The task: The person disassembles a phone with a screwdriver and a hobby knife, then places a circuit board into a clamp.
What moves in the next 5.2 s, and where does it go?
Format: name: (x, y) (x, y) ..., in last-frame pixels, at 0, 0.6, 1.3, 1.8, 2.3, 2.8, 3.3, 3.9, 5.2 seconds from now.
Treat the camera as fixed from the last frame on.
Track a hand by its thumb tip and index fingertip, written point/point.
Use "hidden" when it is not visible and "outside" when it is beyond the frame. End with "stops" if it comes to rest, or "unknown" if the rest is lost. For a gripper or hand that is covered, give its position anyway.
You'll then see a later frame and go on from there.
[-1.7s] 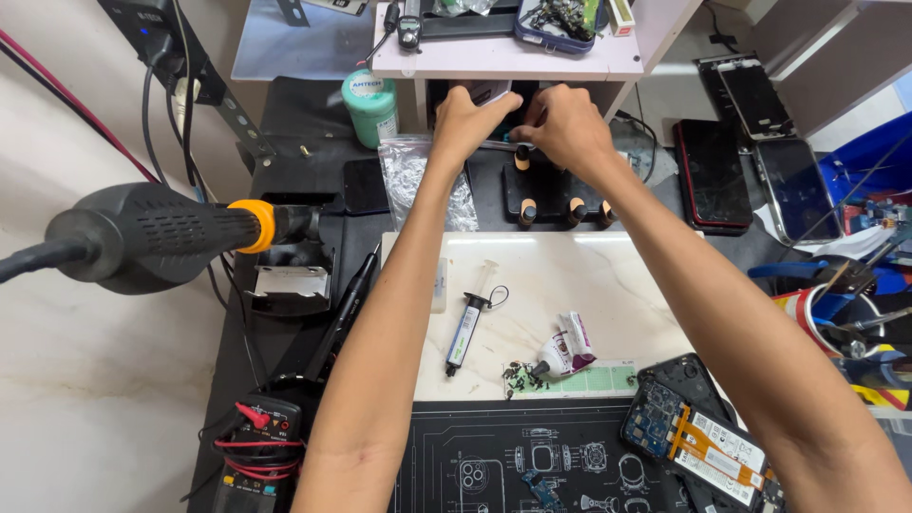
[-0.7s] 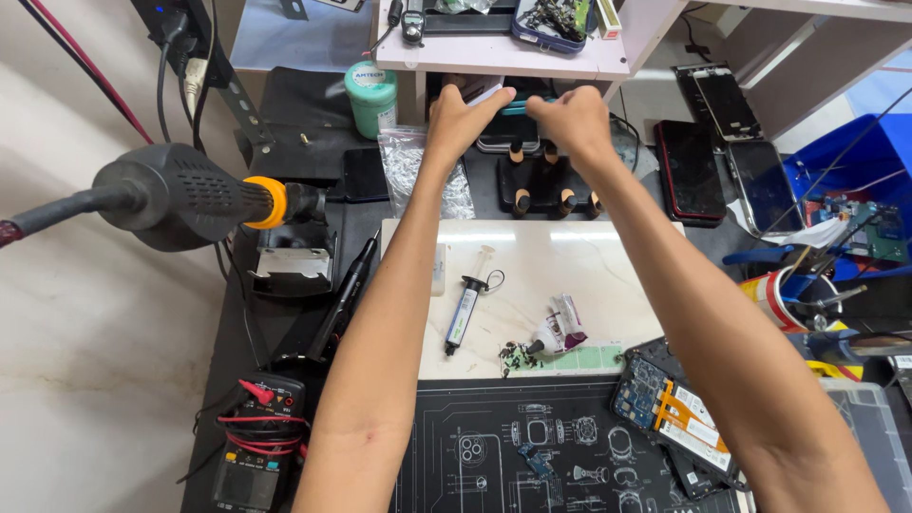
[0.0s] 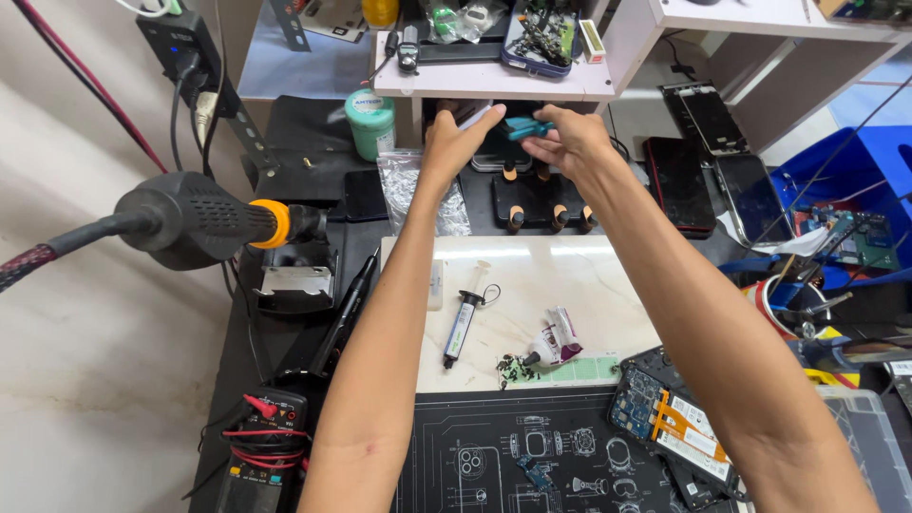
black and teal circuit board clamp: (524, 130) (581, 161) (556, 323) (502, 469) (423, 492) outside outside outside outside
small blue circuit board: (533, 473) (533, 473) (533, 473) (533, 473) (533, 473) (596, 471) (602, 498) outside outside
gray flex ribbon cable: hidden (593, 125) (564, 281) (611, 278) (608, 288) stops
white battery box: (472, 114) (489, 116) (540, 191) stops
left hand: (500, 107)/(462, 122) (524, 140)/(470, 121) (514, 279)/(525, 281) (467, 430)/(484, 416) (366, 471)/(376, 458) (500, 484)/(485, 451) (592, 509)/(579, 451) outside outside
right hand: (542, 110)/(540, 117) (633, 147)/(619, 156) (622, 338)/(604, 297) (649, 331)/(635, 319) outside/(564, 488) outside/(621, 497) outside outside outside

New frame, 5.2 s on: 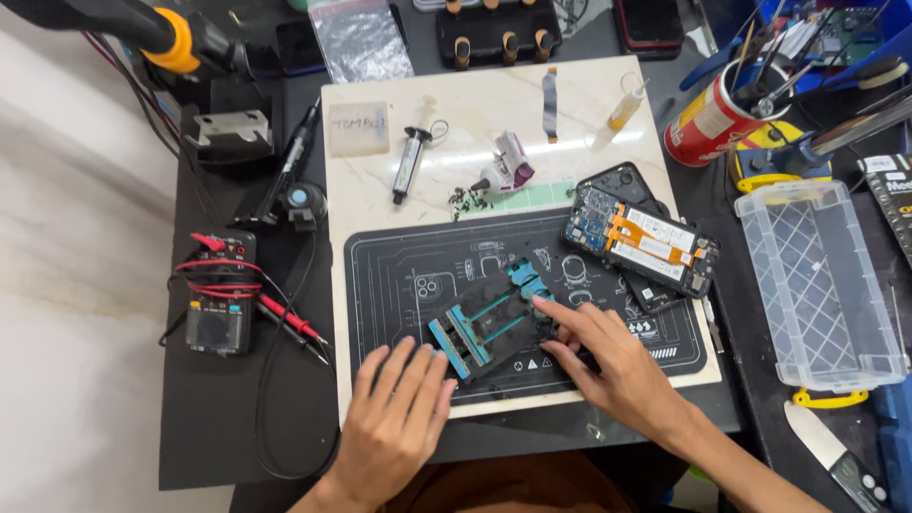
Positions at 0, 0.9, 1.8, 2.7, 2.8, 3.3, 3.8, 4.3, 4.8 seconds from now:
black and teal circuit board clamp: (492, 319) (494, 305) (492, 288) (501, 292) stops
small blue circuit board: (546, 323) (546, 324) (520, 310) stops
left hand: (449, 378)/(437, 345) (468, 369)/(464, 286) (480, 321)/(423, 229) (479, 354)/(437, 272) (475, 352)/(438, 277) (472, 352)/(447, 289) (470, 348)/(450, 290) (471, 345)/(444, 275) (471, 342)/(446, 275)
right hand: (547, 354)/(537, 297) (543, 359)/(541, 296) (515, 348)/(517, 279) (528, 350)/(529, 297) stops

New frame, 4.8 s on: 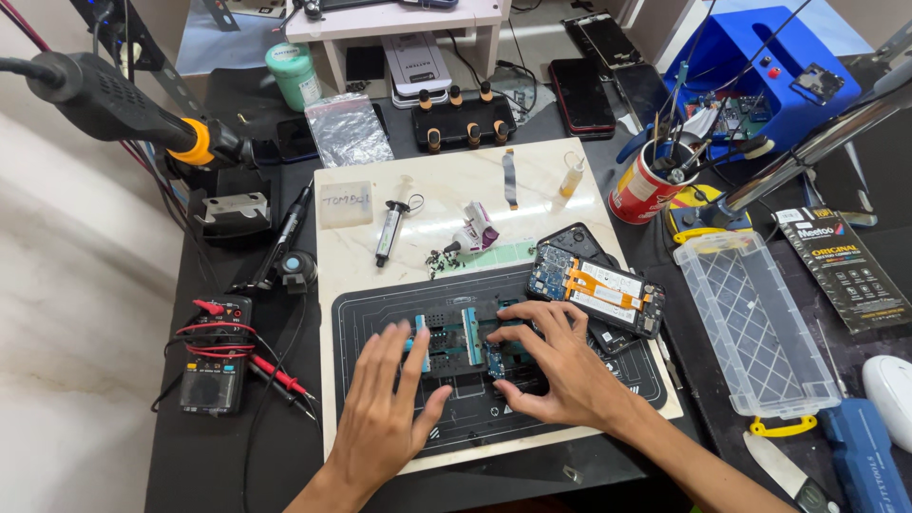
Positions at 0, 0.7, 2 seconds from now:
left hand: (448, 391)/(422, 328) (443, 388)/(423, 334) (434, 368)/(424, 318)

